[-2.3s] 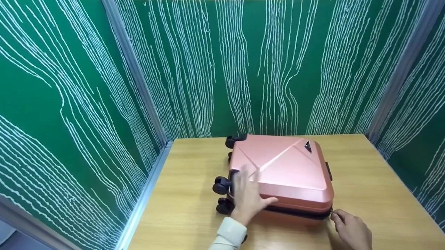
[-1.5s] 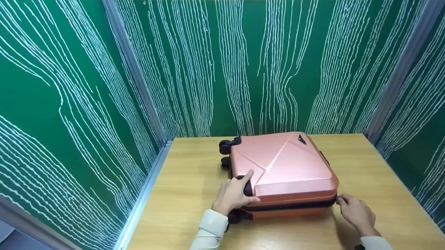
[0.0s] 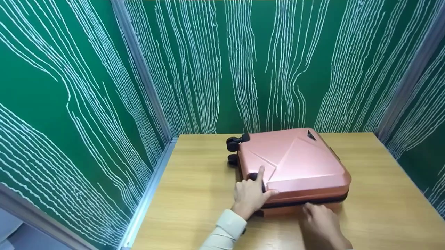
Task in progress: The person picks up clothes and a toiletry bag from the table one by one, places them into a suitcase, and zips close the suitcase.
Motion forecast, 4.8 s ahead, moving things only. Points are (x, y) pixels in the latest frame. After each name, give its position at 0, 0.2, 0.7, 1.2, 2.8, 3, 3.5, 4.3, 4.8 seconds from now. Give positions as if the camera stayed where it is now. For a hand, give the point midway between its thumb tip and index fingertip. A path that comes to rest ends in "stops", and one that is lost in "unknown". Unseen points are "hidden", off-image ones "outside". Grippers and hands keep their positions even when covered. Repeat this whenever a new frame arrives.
pink hard-shell suitcase: (292, 169) (293, 168) (294, 168) (295, 171) (300, 178) (299, 179) stops
left hand: (279, 176) (287, 177) (292, 184) (312, 199) (274, 191) (273, 193) (272, 195) (273, 195) (269, 193)
right hand: (315, 211) (320, 205) (326, 203) (341, 195) unknown

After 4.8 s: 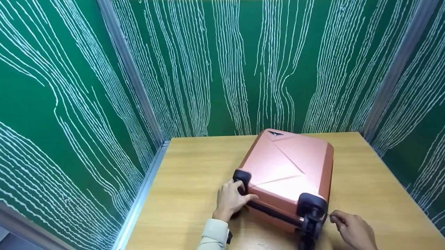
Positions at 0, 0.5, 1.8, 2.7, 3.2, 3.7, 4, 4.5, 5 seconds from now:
pink hard-shell suitcase: (286, 177) (287, 177) (266, 172) stops
left hand: (260, 193) (260, 193) (266, 211) (268, 199) (269, 189) (268, 188) (267, 187) (278, 186) (295, 192)

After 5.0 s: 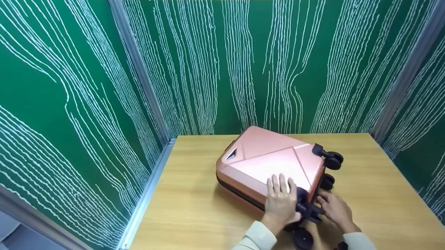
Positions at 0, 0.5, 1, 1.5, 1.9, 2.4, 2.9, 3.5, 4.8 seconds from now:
left hand: (303, 193) (307, 196) (302, 196) (303, 192) (306, 187) (305, 182) (306, 184) (276, 173) (261, 168)
right hand: (324, 195) (326, 194) (324, 195) (327, 208) (331, 210) (324, 208) (320, 212) stops

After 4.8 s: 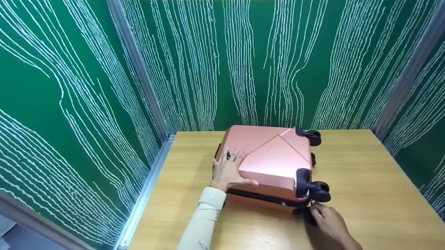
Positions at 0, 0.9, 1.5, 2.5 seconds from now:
right hand: (321, 210) (299, 214) (302, 208) unknown

